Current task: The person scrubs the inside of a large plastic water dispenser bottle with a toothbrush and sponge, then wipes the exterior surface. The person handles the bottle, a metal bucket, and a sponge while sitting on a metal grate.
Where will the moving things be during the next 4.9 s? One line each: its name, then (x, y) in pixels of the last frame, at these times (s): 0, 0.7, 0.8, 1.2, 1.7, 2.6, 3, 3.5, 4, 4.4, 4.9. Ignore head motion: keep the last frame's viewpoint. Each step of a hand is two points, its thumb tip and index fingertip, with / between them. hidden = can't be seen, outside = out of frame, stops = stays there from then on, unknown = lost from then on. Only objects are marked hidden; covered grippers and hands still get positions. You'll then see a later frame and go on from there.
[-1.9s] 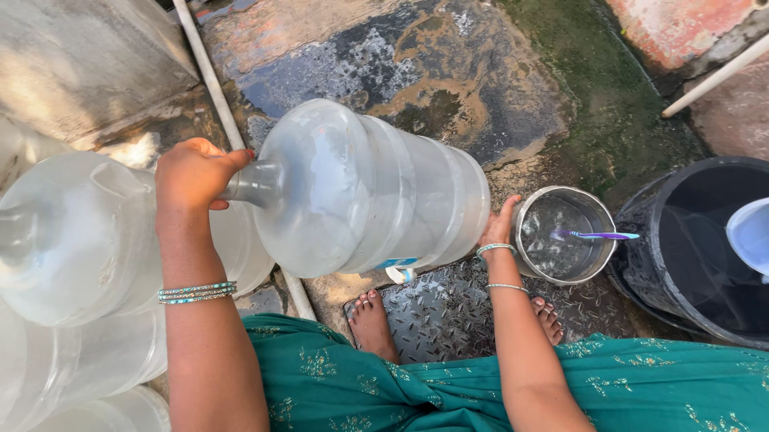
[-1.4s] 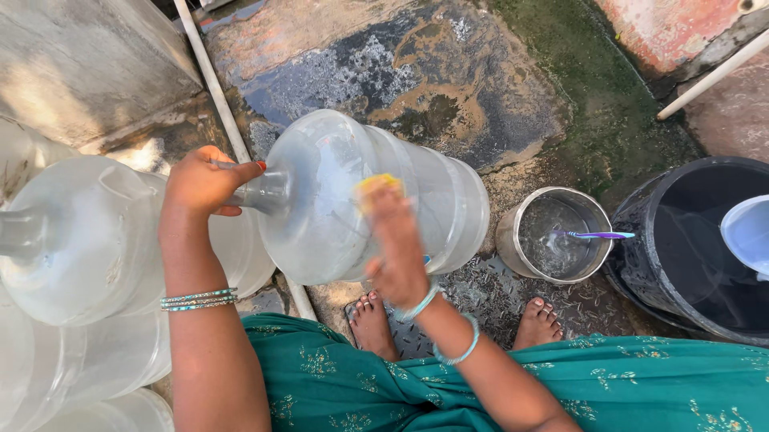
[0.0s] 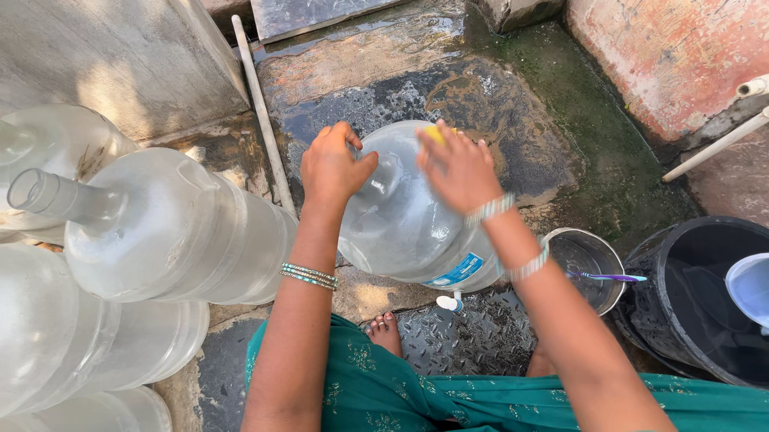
large clear water bottle with blue label and tap: (415, 206) (421, 203) (427, 200) (430, 198) (431, 197) (432, 198) (428, 197) (434, 193) (421, 188) (423, 193) (429, 193)
yellow sponge: (434, 136) (405, 155) (384, 240) (493, 187) (446, 199) (446, 164) (462, 182) (481, 204) (581, 223) (584, 241) (587, 262)
left hand: (373, 158)/(354, 149) (375, 151)/(357, 143) (373, 149)/(355, 143) (368, 153)/(351, 146) (352, 151)/(335, 146) (345, 159)/(333, 153) (344, 150)/(330, 150) (348, 150)/(332, 148) (337, 148)/(319, 150) (344, 153)/(329, 150) (351, 153)/(335, 150)
right hand: (415, 170)/(418, 140) (380, 202)/(392, 157) (374, 299)/(379, 236) (492, 219)/(496, 188) (457, 265)/(457, 203) (456, 195)/(459, 168) (536, 224)/(506, 219) (468, 237)/(484, 209) (578, 232)/(583, 224) (564, 274)/(572, 273) (593, 254)/(596, 254)

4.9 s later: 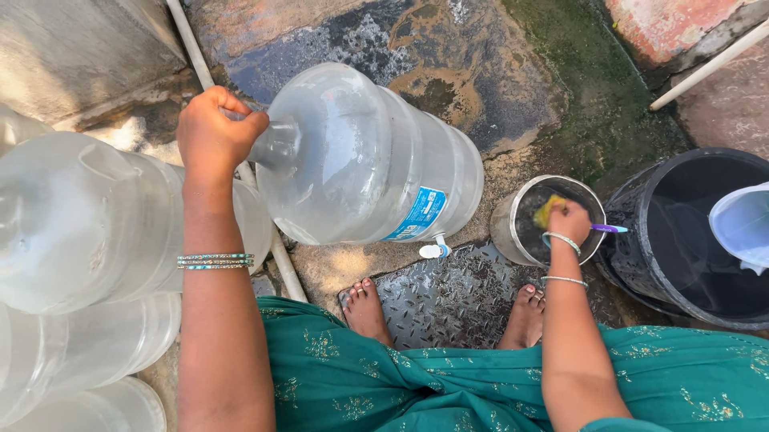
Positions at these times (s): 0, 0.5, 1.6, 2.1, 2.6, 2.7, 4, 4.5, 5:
yellow sponge: (549, 211) (365, 169) (377, 168) (379, 94) (369, 83) (372, 97) (402, 149) (395, 142) (432, 155)
left hand: (262, 121)/(243, 119) (256, 118)/(238, 120) (254, 117)/(228, 123) (279, 113)/(256, 111) (286, 112)/(266, 106) (284, 106)/(265, 102) (287, 113)/(267, 105) (268, 124)/(257, 114) (265, 116)/(253, 115)
right hand: (555, 202)/(558, 201) (362, 214)/(360, 180) (387, 230)/(392, 174) (408, 133)/(377, 95) (375, 118)/(365, 87) (365, 146)/(362, 102) (390, 205)/(410, 152) (404, 215)/(399, 154) (502, 171)/(452, 188)

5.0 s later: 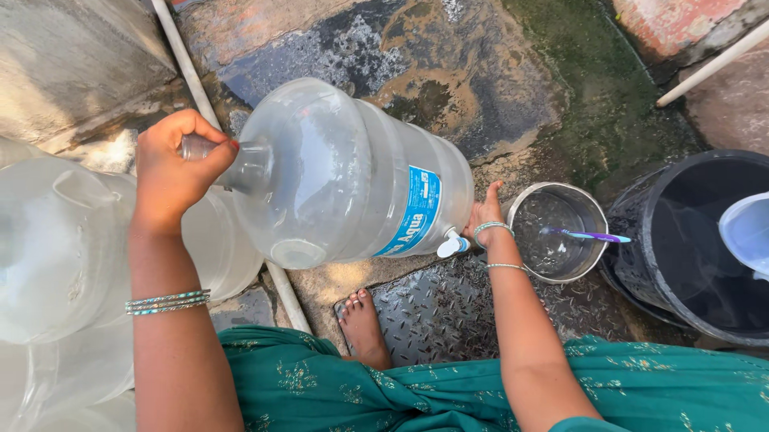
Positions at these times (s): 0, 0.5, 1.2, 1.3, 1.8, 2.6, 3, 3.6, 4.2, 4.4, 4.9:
large clear water bottle with blue label and tap: (342, 176) (345, 182) (345, 183) (346, 183) (345, 175) (342, 172) (342, 164) (339, 167) (342, 169) (339, 170) (355, 165)
yellow sponge: (419, 175) (454, 180) (414, 198) (409, 200) (370, 218) (450, 198) (393, 190) (427, 172) (454, 158) (430, 182) (415, 178)
left hand: (231, 145)/(218, 144) (236, 142)/(219, 143) (235, 145)/(221, 143) (234, 144)/(219, 143) (231, 139)/(217, 140) (228, 137)/(213, 140) (217, 134)/(203, 136) (207, 141)/(197, 142) (211, 144)/(203, 145) (207, 140)/(199, 141) (229, 139)/(217, 139)
right hand: (503, 180)/(450, 197) (437, 178)/(450, 184) (452, 182)/(472, 217) (452, 182)/(474, 211) (379, 260)/(393, 208) (422, 217)/(451, 187) (379, 240)/(404, 185) (446, 185)/(465, 165) (437, 169)/(456, 152) (415, 200)/(435, 174) (494, 196)/(456, 190)

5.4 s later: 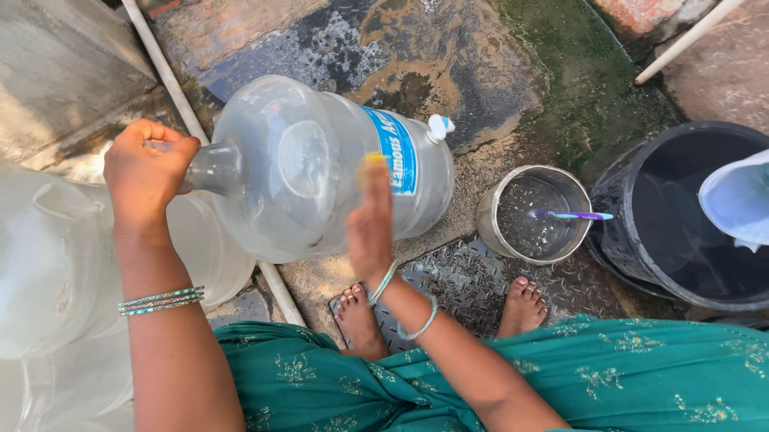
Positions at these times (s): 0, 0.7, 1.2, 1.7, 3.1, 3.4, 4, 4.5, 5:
yellow sponge: (374, 164) (465, 187) (496, 201) (525, 214) (442, 173) (395, 183) (343, 104) (362, 194) (354, 194)
left hand: (195, 141)/(180, 144) (196, 148)/(180, 148) (212, 142)/(195, 141) (210, 140)/(190, 140) (211, 140)/(186, 144) (209, 136)/(185, 143) (218, 138)/(195, 134) (218, 138)/(199, 140) (209, 144)/(192, 146)
right hand: (367, 208)/(382, 169) (462, 184)/(471, 182) (528, 216)/(534, 209) (525, 210)/(523, 208) (436, 192)/(434, 167) (394, 207)/(405, 169) (349, 116)/(345, 75) (349, 234)/(374, 178) (357, 237)/(375, 180)

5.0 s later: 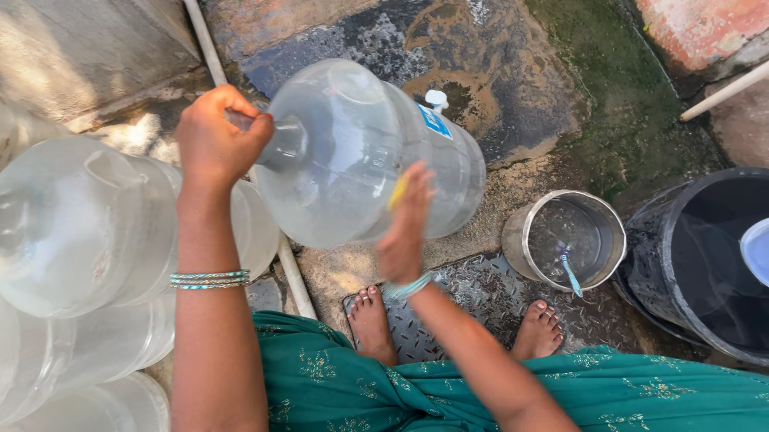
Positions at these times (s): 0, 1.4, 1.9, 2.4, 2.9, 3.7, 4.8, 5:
large clear water bottle with blue label and tap: (364, 156) (366, 165) (362, 174) (358, 204) (380, 202) (386, 183) (403, 166) (402, 162)
yellow sponge: (400, 190) (483, 169) (450, 173) (228, 148) (12, 412) hidden (521, 231) (520, 281)
left hand: (268, 120)/(251, 119) (271, 133)/(251, 130) (277, 128)/(257, 124) (301, 139)/(289, 134) (387, 184)/(377, 137) (431, 159)/(413, 116) (408, 142)/(403, 114) (407, 140)/(404, 112)
right hand: (398, 234)/(421, 179) (478, 177)/(484, 162) (473, 173)/(469, 160) (363, 95)/(370, 85) (387, 232)/(412, 125) (349, 262)/(365, 190) (528, 181)/(521, 177) (601, 195)/(590, 196)

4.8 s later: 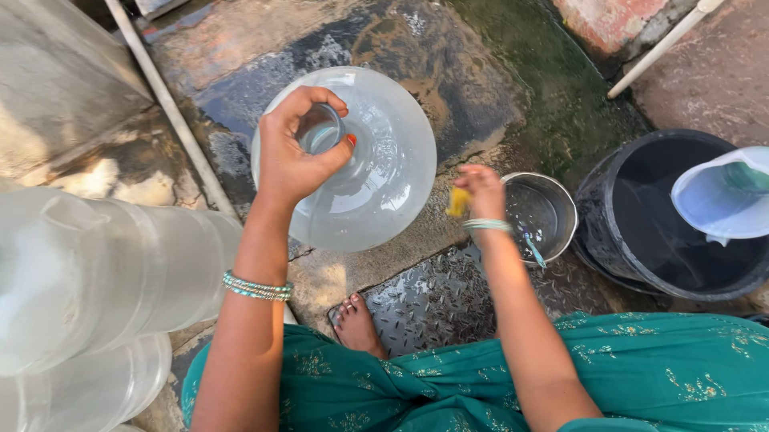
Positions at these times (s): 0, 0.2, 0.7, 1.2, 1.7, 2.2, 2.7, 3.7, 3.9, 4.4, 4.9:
large clear water bottle with blue label and tap: (346, 158) (345, 156) (333, 156) (332, 157) (335, 153) (333, 149) (339, 148) (334, 148) (329, 153) (327, 166) (315, 168)
yellow sponge: (458, 200) (464, 245) (456, 231) (448, 218) (517, 201) (511, 207) (512, 204) (506, 201) (505, 196) (434, 148) (256, 222)
left hand: (347, 137)/(338, 112) (346, 136)/(339, 111) (335, 126)/(327, 103) (342, 125)/(330, 101) (343, 126)/(333, 99) (338, 124)/(330, 98) (341, 126)/(332, 99) (339, 123)/(330, 96) (337, 124)/(327, 99) (350, 135)/(338, 110) (336, 137)/(322, 109)
right hand: (474, 169)/(468, 167) (540, 172)/(532, 175) (451, 266)/(458, 254) (483, 210)/(474, 211) (532, 198)/(535, 199) (514, 193)/(512, 201) (521, 185)/(520, 194) (516, 201)/(520, 201) (524, 188)/(522, 190) (503, 104)/(497, 98) (351, 240)/(354, 184)

